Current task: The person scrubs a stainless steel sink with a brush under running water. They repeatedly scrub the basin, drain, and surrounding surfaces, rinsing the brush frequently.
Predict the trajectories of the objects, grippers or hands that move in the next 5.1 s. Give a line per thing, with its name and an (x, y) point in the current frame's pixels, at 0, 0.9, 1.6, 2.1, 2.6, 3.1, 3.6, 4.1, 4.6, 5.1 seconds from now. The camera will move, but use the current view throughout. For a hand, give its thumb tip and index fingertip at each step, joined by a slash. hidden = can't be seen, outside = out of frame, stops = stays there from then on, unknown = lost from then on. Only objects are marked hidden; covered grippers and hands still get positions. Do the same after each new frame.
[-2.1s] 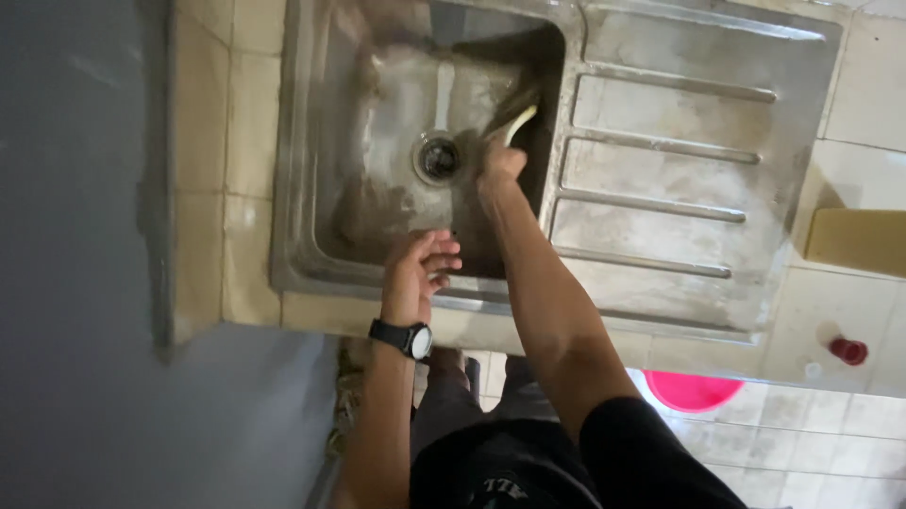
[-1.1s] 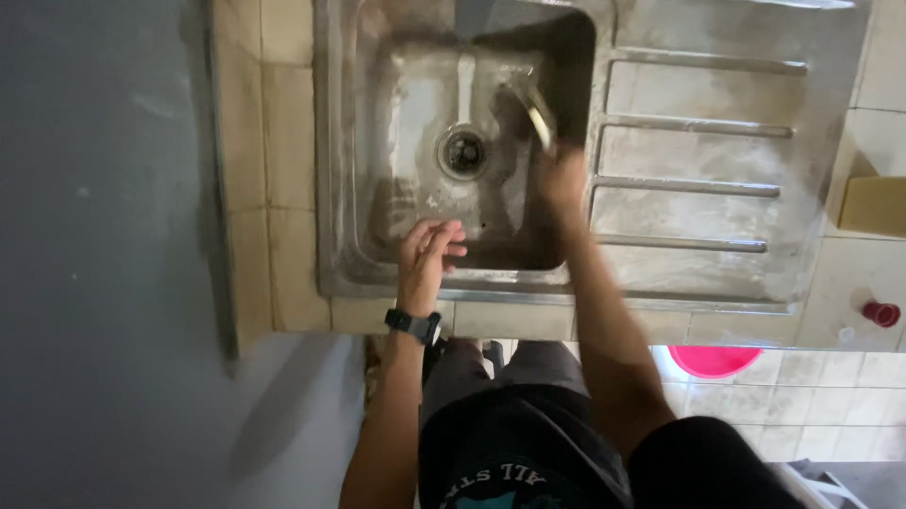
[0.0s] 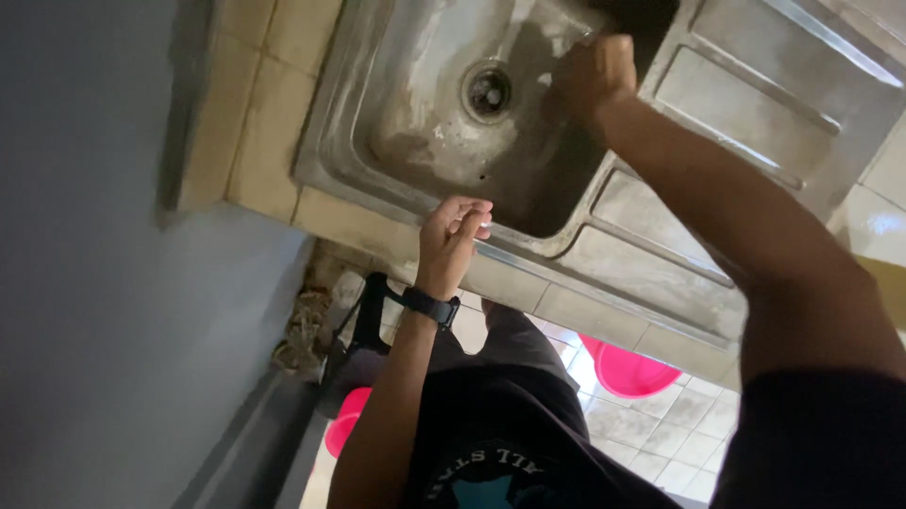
white-handled scrub brush: (563, 88) hidden (513, 140) (480, 141) (507, 18) (479, 74) (453, 56) (433, 51) (423, 65) (423, 72)
left hand: (479, 213)/(486, 208) (496, 206)/(503, 202) (526, 193)/(522, 190) (512, 201)/(507, 203) (506, 194)/(501, 198) (479, 176)/(476, 182) (475, 179)/(472, 186) (481, 181)/(476, 189) stops
right hand: (566, 114)/(598, 98) (514, 131)/(529, 140) (524, 100)/(535, 105) (499, 131)/(509, 134) (523, 39)/(529, 25) (497, 66)/(502, 79) (476, 55)/(490, 66) (460, 56)/(475, 61) (447, 74)/(456, 71) (436, 75)/(454, 80)

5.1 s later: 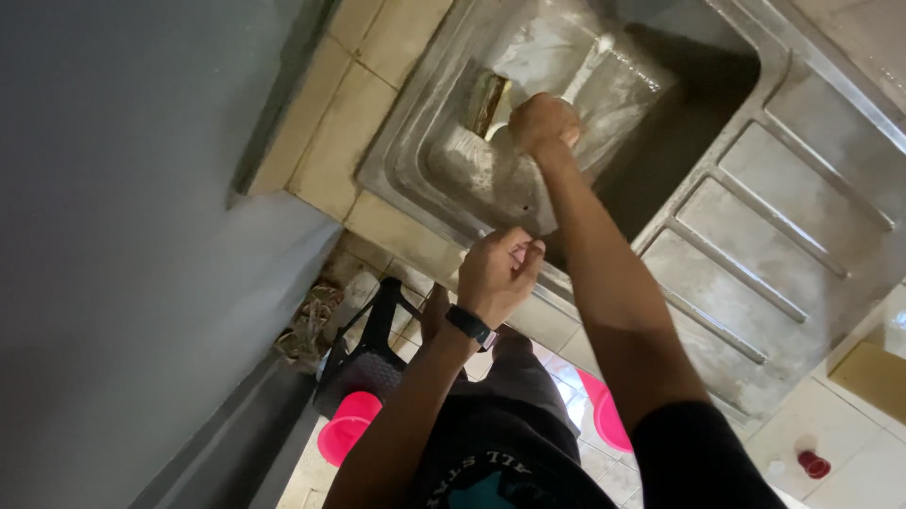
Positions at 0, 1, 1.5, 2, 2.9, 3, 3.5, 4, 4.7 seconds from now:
white-handled scrub brush: (500, 113) (469, 148) (499, 139) (539, 82) (461, 164) (460, 166) (497, 139) (488, 110) (516, 95)
left hand: (540, 249)/(529, 258) (535, 248)/(524, 255) (533, 248)/(523, 255) (532, 248)/(521, 254) (532, 242)/(522, 246) (530, 241)/(520, 246) (533, 243)/(522, 251) (534, 230)/(523, 238) (525, 224)/(510, 235)
right hand: (512, 119)/(526, 129) (491, 148)/(503, 164) (518, 140)/(528, 138) (549, 97)/(549, 117) (487, 170)/(496, 181) (480, 174)/(500, 177) (524, 141)/(532, 142) (536, 114)/(544, 131) (555, 134)/(553, 144)

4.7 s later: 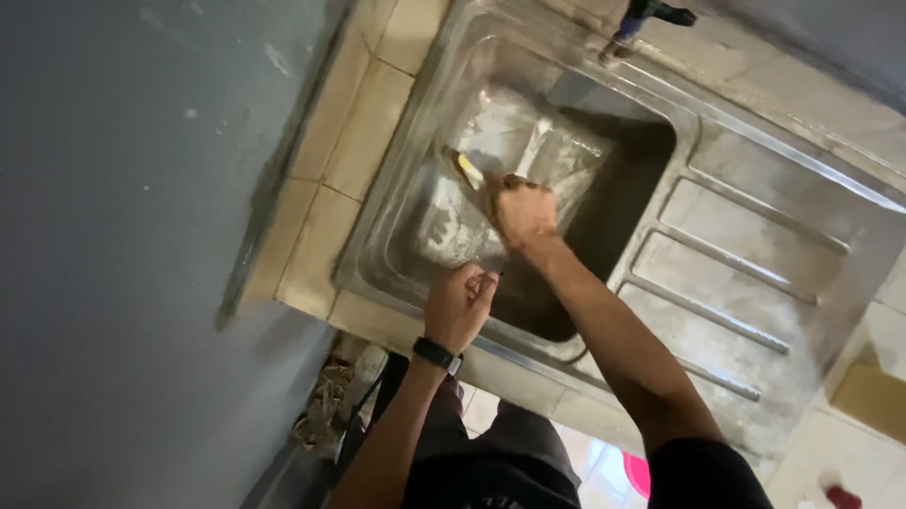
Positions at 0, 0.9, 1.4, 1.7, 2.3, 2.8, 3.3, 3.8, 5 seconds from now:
white-handled scrub brush: (471, 174) (468, 135) (469, 123) (504, 82) (509, 85) (518, 102) (458, 189) (426, 211) (510, 55)
left hand: (492, 277)/(484, 290) (491, 274)/(484, 282) (487, 271)/(482, 275) (496, 276)/(487, 287) (491, 283)/(485, 286) (482, 281)/(476, 291) (481, 278)/(476, 282) (470, 269)/(468, 276) (482, 279)/(480, 284)
right hand: (511, 198)/(514, 207) (498, 163)/(492, 149) (501, 140)/(493, 145) (529, 122)/(526, 116) (529, 115)/(527, 113) (549, 136)/(552, 142) (497, 209)/(504, 222) (468, 226)/(472, 230) (542, 83)/(541, 93)

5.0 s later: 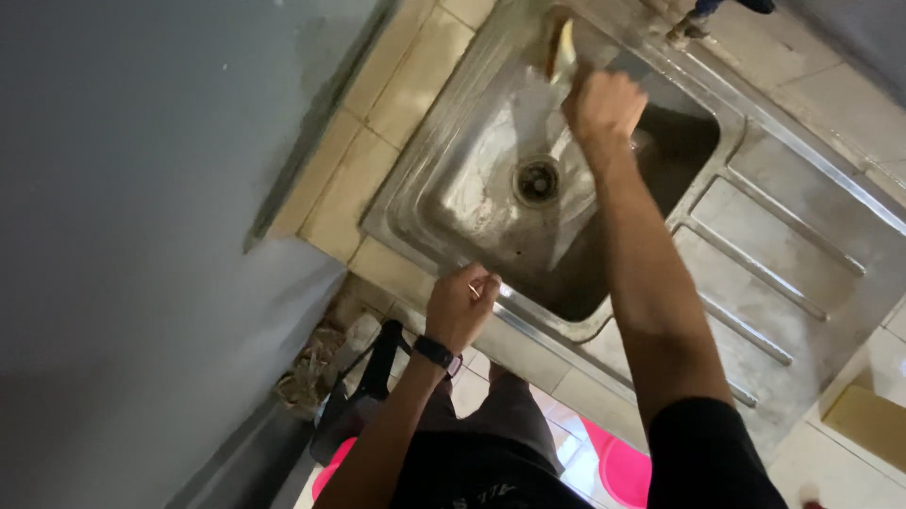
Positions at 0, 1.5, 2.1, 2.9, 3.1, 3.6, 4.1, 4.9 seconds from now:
white-handled scrub brush: (566, 61) (555, 121) (571, 113) (577, 107) (634, 62) (664, 110) (759, 184) (588, 188)
left hand: (499, 283)/(496, 287) (508, 290)/(495, 302) (513, 292)/(505, 301) (565, 131)/(558, 160) (617, 95)/(613, 109) (633, 134)/(635, 143) (717, 226)/(743, 212) (574, 199)/(560, 203)
right hand: (593, 95)/(589, 105) (564, 137)/(565, 143) (575, 142)/(583, 144) (575, 129)/(578, 125) (628, 97)/(624, 98) (659, 133)/(649, 136) (723, 219)/(719, 202) (586, 203)/(586, 201)

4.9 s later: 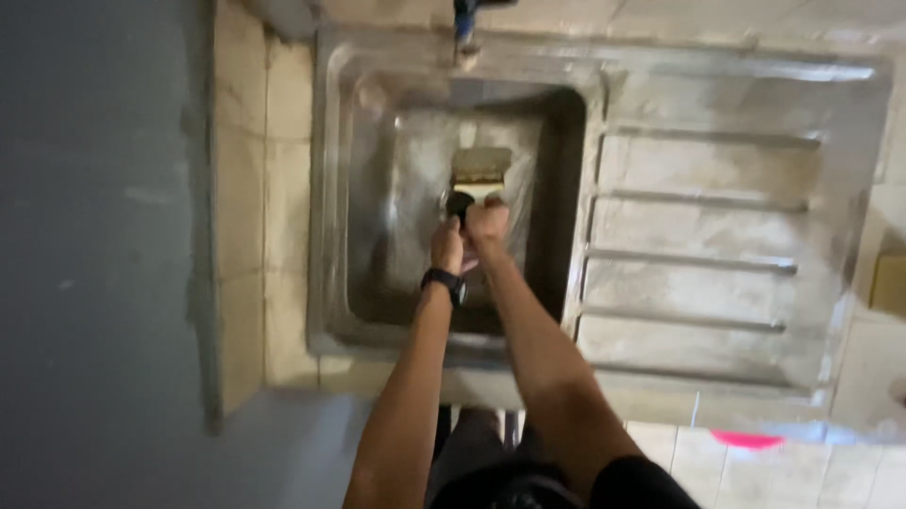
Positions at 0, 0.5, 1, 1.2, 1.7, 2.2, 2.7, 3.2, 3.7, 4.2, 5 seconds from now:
white-handled scrub brush: (480, 189) (454, 180) (515, 162) (477, 166) (459, 160) (480, 160) (478, 198) (508, 189) (476, 152) (512, 180) (468, 179)
left hand: (457, 216)/(457, 224) (441, 227)/(441, 227) (434, 231)/(433, 220) (433, 229)/(431, 219) (439, 223)/(440, 219) (424, 214)/(434, 227) (478, 235)/(476, 231) (488, 230)/(501, 203) (483, 175)/(482, 184) (490, 199)/(492, 189) (477, 221)/(474, 209)
right hand: (487, 203)/(489, 199) (463, 191)/(462, 199) (499, 175)/(504, 175) (483, 177)/(484, 182) (475, 181)/(470, 184) (475, 194)/(476, 200) (463, 213)/(476, 216) (465, 214)/(476, 217) (468, 178)/(478, 180) (475, 189)/(483, 190) (469, 190)/(476, 189)

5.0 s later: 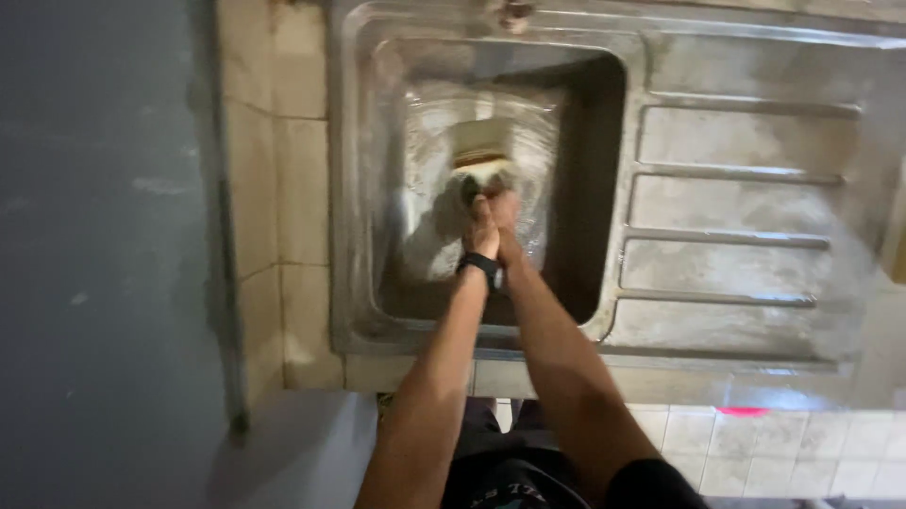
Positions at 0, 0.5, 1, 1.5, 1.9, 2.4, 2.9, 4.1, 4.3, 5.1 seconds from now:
white-handled scrub brush: (483, 170) (536, 166) (536, 153) (499, 148) (445, 100) (434, 97) (430, 88) (413, 80) (538, 93) (416, 98)
left hand: (493, 212)/(489, 201) (516, 179)/(511, 185) (508, 183)/(510, 183) (487, 178)/(488, 176) (456, 137)/(450, 137) (472, 154)/(462, 143) (445, 137)/(445, 127) (493, 153)/(492, 140) (521, 139)/(521, 126) (436, 151)/(423, 136)
right hand: (485, 180)/(491, 179) (499, 174)/(504, 172) (499, 159)/(502, 156) (476, 150)/(479, 144) (454, 120)/(455, 113) (469, 119)/(475, 114) (455, 128)/(464, 126) (443, 121)/(458, 121) (504, 137)/(526, 135) (453, 122)/(464, 119)

